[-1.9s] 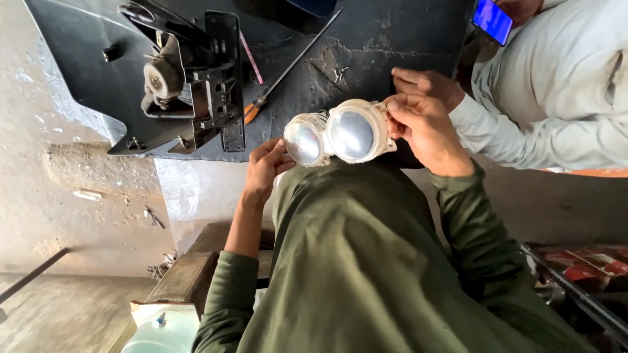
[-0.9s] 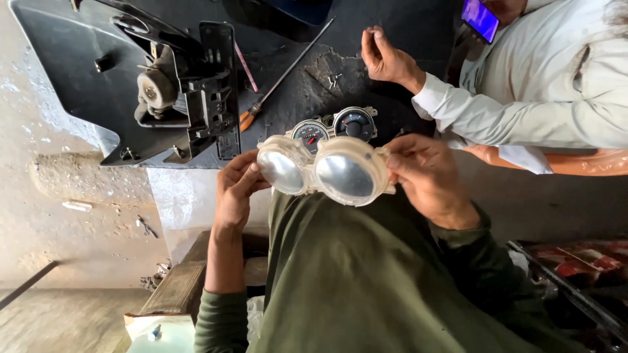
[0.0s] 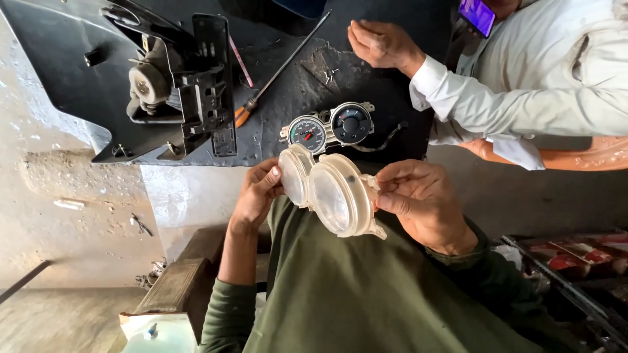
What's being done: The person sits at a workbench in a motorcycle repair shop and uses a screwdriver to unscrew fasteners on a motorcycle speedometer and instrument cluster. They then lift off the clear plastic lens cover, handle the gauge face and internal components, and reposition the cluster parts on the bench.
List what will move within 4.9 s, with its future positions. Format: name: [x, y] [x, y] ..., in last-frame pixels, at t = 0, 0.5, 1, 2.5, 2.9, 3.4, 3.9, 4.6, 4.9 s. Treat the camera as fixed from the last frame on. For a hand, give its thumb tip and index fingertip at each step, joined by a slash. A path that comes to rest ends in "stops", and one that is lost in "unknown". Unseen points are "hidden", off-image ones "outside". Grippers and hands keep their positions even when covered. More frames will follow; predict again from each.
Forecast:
clear plastic twin lens cover: [327, 189] [330, 175] [358, 145] [389, 128] [382, 132] [381, 126] [371, 139] [369, 90] [385, 107]
left hand: [278, 167]/[292, 162] [274, 161]/[285, 155] [286, 171]/[277, 149] [296, 151]/[294, 127] [297, 157]/[291, 133] [300, 151]/[295, 126] [319, 158]/[314, 136] [317, 109]/[308, 85] [339, 128]/[332, 105]
right hand: [385, 200]/[381, 178] [393, 171]/[383, 150] [426, 113]/[418, 110] [471, 106]/[467, 91] [467, 106]/[463, 94] [461, 99]/[459, 89] [427, 121]/[420, 118] [421, 70]/[417, 68] [428, 84]/[424, 79]

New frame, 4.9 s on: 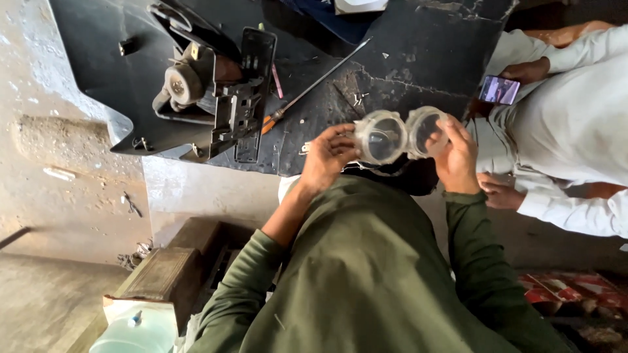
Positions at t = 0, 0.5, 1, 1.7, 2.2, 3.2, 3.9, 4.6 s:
clear plastic twin lens cover: [402, 135] [385, 127] [394, 89] [415, 93] [414, 85] [456, 76] stops
left hand: [358, 153]/[353, 128] [348, 148]/[342, 128] [308, 117]/[298, 109] [361, 61]/[364, 56] [310, 99]/[309, 95] [315, 125]/[313, 124] [347, 73]/[346, 65] [315, 179]/[295, 145]
right hand: [449, 123]/[444, 116] [436, 109]/[431, 103] [447, 70]/[438, 74] [463, 89]/[455, 101] [457, 102]/[421, 104] [428, 156]/[428, 154] [415, 157]/[414, 155] [378, 171]/[397, 126]

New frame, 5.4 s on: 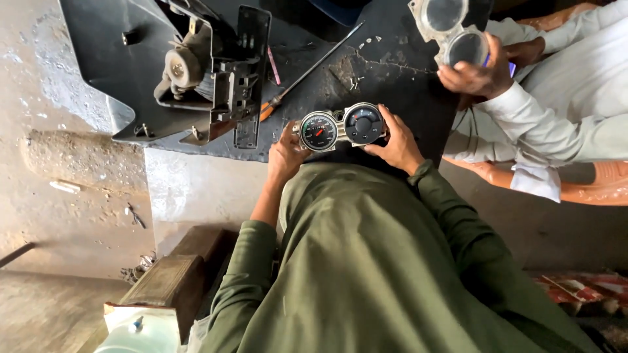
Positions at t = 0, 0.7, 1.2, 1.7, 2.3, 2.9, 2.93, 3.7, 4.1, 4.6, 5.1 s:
twin-dial speedometer cluster: [341, 127] [340, 126] [345, 126] [344, 127] [344, 122] [342, 123] [343, 123] [344, 125] [339, 136] [350, 138] [353, 134]
left hand: [313, 151]/[291, 120] [317, 153]/[295, 118] [325, 149]/[304, 118] [324, 146]/[305, 119] [301, 122]/[300, 112] [299, 133]/[295, 128] [299, 134]/[294, 129] [323, 156]/[298, 112] [316, 167]/[298, 125] [327, 166]/[308, 128] [329, 171]/[303, 128]
right hand: [367, 148]/[381, 104] [366, 144]/[378, 108] [372, 124]/[381, 108] [358, 123]/[356, 110] [342, 115]/[343, 115] [361, 106]/[362, 94] [364, 108]/[365, 94] [392, 114]/[384, 112] [398, 124]/[386, 118] [405, 125]/[395, 118] [420, 138]/[408, 111]

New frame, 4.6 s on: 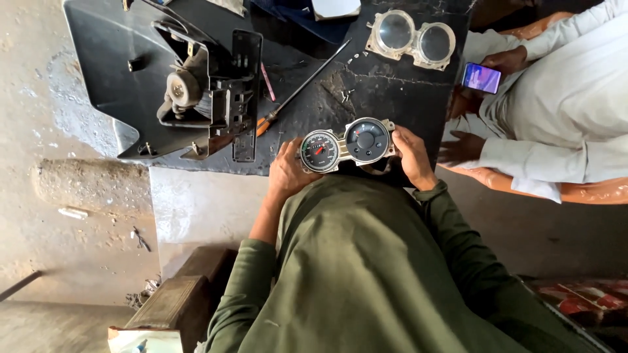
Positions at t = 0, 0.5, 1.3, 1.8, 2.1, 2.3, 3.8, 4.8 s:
twin-dial speedometer cluster: [343, 146] [344, 140] [357, 135] [351, 135] [349, 129] [349, 129] [339, 142] [339, 146]
left hand: [323, 174]/[303, 138] [323, 176]/[297, 138] [321, 182]/[303, 138] [317, 172]/[298, 146] [311, 165]/[297, 149] [311, 164]/[297, 146] [323, 156]/[304, 155] [327, 166]/[305, 153]
right hand: [396, 131]/[385, 125] [407, 140]/[395, 117] [418, 136]/[405, 115] [420, 111]/[399, 120] [417, 104]/[396, 115] [417, 104]/[398, 111] [356, 128]/[358, 120] [343, 145]/[346, 143]

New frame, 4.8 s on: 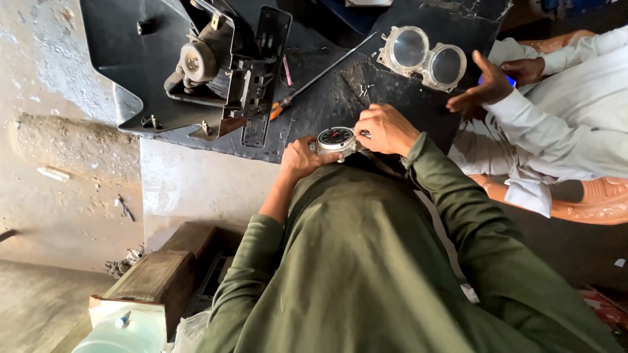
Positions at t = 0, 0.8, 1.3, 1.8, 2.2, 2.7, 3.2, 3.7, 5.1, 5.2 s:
twin-dial speedometer cluster: [353, 138] [361, 143] [363, 145] [363, 145] [362, 144] [358, 147] stops
thin figure-eight rubber gasket: hidden hidden [350, 123] [382, 122] [400, 128] [373, 158] [363, 136] [355, 135] [330, 71] [328, 72]
left hand: [340, 157]/[316, 141] [343, 165]/[313, 122] [347, 170]/[320, 123] [343, 171]/[321, 124] [341, 170]/[321, 133] [333, 174]/[316, 129] [332, 139]/[327, 130] [343, 131]/[341, 130] [350, 109]/[347, 94] [342, 103]/[339, 88]
right hand: [358, 138]/[362, 136] [345, 157]/[343, 150] [346, 118]/[349, 110] [389, 103]/[395, 94] [428, 109]/[437, 102] [367, 173]/[367, 162] [396, 136]/[398, 130] [370, 135]/[362, 127] [410, 75]/[429, 34] [410, 74]/[427, 27]

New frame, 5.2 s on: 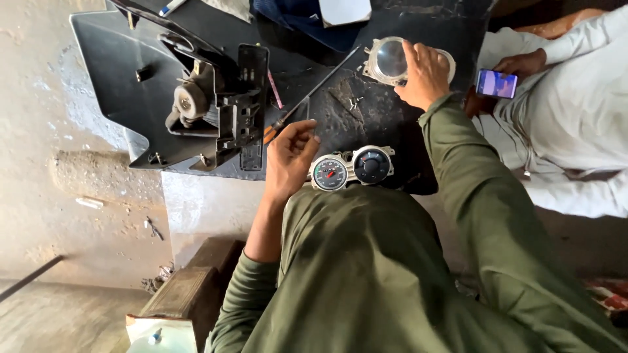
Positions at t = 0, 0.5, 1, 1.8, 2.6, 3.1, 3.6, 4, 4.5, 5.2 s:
thin figure-eight rubber gasket: [300, 110] [341, 97] [393, 108] [397, 115] stops
left hand: [316, 139]/[313, 124] [339, 107]/[345, 99] [368, 85]/[374, 80] [300, 140]/[298, 135] [306, 180]/[303, 163] [301, 172]/[303, 158] [330, 173]/[323, 165] [326, 171]/[322, 167] [331, 186]/[312, 159] [331, 191]/[315, 151]
right hand: [397, 88]/[407, 41] [389, 85]/[391, 48] [428, 102]/[415, 103] [419, 130]/[422, 122] [378, 184]/[392, 143] [378, 179]/[394, 140] [379, 177]/[395, 142] [380, 178]/[397, 143] [381, 177]/[397, 141] [382, 168]/[391, 144]

